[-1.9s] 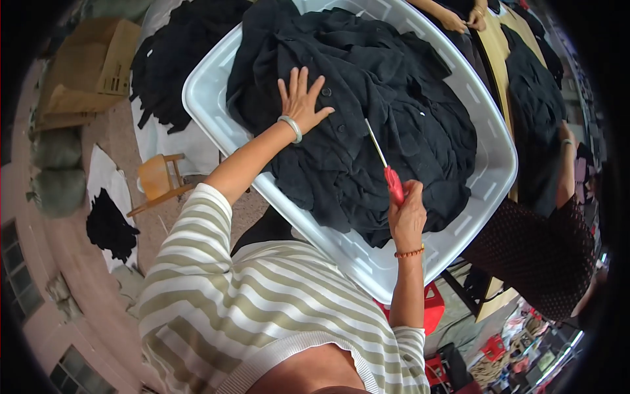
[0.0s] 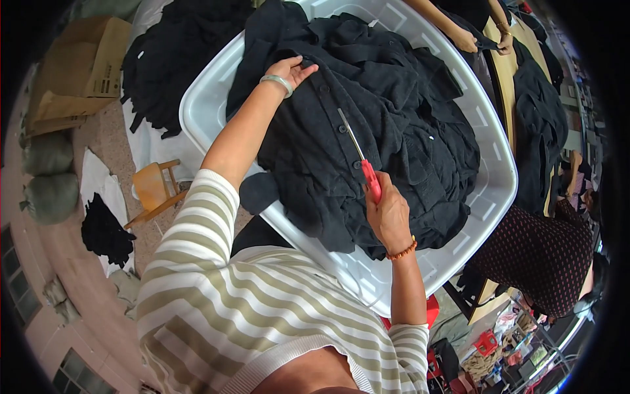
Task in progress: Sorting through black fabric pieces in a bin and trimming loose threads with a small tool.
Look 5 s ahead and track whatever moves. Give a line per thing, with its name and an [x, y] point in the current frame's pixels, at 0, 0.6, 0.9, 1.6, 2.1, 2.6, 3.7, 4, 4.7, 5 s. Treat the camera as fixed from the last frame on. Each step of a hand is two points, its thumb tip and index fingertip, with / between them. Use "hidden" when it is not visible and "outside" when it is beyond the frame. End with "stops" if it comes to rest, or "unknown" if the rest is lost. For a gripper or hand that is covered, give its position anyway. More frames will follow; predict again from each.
red-handled thread trimming tool: [367, 169] [344, 114] [340, 103] [340, 110] [361, 162] [380, 215] [392, 209] [402, 223] [412, 250] [412, 254]
black buttoned cardigan: [340, 143] [324, 136] [322, 137] [326, 134] [331, 153] [348, 147] [364, 149] [411, 175] [572, 216] hidden
left hand: [299, 57]/[303, 60] [307, 63]/[312, 67] [306, 64]/[310, 69] [305, 62]/[311, 66] [327, 103]/[325, 91] [317, 101]/[284, 85] [324, 125]/[336, 106] [379, 173]/[388, 155] unknown
right hand: [369, 190]/[375, 180] [345, 135]/[357, 135] [338, 121]/[351, 121] [340, 128]/[353, 129] [361, 184]/[371, 180] [381, 230]/[388, 230] [390, 225]/[395, 222] [398, 234]/[403, 231] [404, 262]/[408, 261] [406, 268]/[411, 263]

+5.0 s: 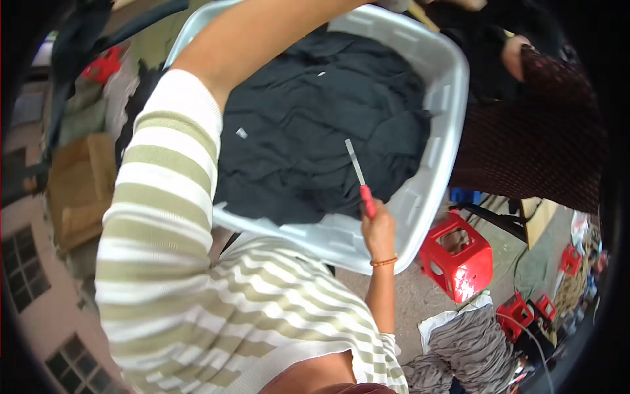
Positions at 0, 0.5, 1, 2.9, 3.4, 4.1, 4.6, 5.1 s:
red-handled thread trimming tool: [365, 193] [352, 129] [251, 111] [532, 133] [580, 91] [448, 92] [391, 166] [341, 129]
black buttoned cardigan with white tag: [290, 153] [290, 153] [280, 155] [352, 154] [278, 82] [294, 126] [296, 147] [298, 150]
left hand: [467, 7]/outside [231, 149]/[213, 128] [287, 187]/[293, 179] [282, 132]/[279, 124] unknown
right hand: [368, 211]/[370, 203] [345, 144]/[361, 153] [246, 134]/[270, 130] [491, 152]/[496, 138] [538, 91]/[538, 78] [433, 128]/[435, 122] [381, 187]/[392, 186] [345, 146]/[359, 148]

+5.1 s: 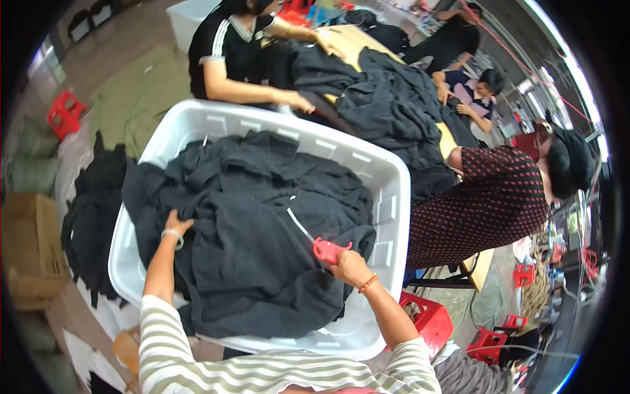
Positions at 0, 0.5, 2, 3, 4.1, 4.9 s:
red-handled thread trimming tool: [325, 249] [313, 241] [261, 268] [283, 277] [257, 287] [238, 275]
black buttoned cardigan with white tag: [261, 261] [271, 285] stops
left hand: [192, 219]/[179, 208] [265, 275]/[273, 262] [237, 328]/[244, 326] [269, 326]/[280, 325] [265, 356]/[263, 364] [261, 317]/[267, 318]
right hand: [330, 264]/[340, 264] [311, 265]/[317, 249] [260, 315]/[244, 291] [285, 316]/[266, 295] [266, 304]/[259, 291] [255, 317]/[240, 293]

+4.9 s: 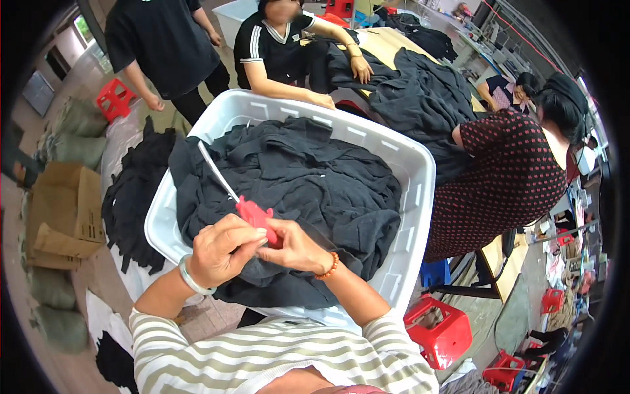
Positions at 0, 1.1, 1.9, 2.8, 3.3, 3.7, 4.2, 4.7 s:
red-handled thread trimming tool: [251, 214] [370, 158] [332, 271] [289, 229] [284, 242] [308, 272] [325, 277] [330, 273]
black buttoned cardigan with white tag: [285, 251] [262, 239] [279, 251] [277, 246] [283, 245] [281, 243] [293, 238] [273, 237]
left hand: [257, 238]/[259, 233] [209, 223]/[207, 212] [256, 246]/[252, 248] [238, 182]/[238, 185] [257, 210]/[251, 202] [270, 237]/[272, 235] [291, 258]/[289, 258] [272, 303]/[286, 274]
right hand: [258, 254]/[250, 231] [368, 183]/[368, 167] [340, 283]/[346, 278] [291, 246]/[301, 236] [292, 253]/[299, 244] [316, 284]/[321, 272] [326, 289]/[331, 279] [330, 284]/[335, 275]

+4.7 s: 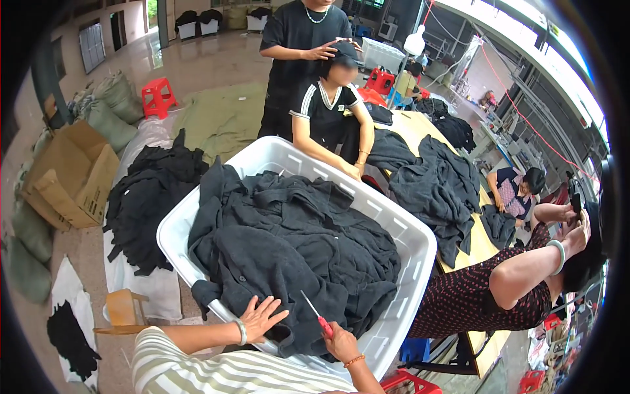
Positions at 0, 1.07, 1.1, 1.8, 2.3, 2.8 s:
red-handled thread trimming tool: [324, 324] [344, 327] [342, 329] [344, 336] [337, 335] [339, 340]
black buttoned cardigan with white tag: [281, 281] [285, 274] [286, 269] [291, 285] [296, 270] [507, 192]
left hand: [262, 339]/[284, 316] [258, 227]/[258, 215] [257, 233]/[258, 222] [260, 258]/[268, 256] [306, 224]/[307, 227] [496, 191]/[492, 182]
right hand: [323, 334]/[328, 327] [344, 337]/[347, 332] [342, 339]/[346, 333] [342, 346]/[346, 340] [338, 345]/[342, 339] [339, 349]/[342, 343]

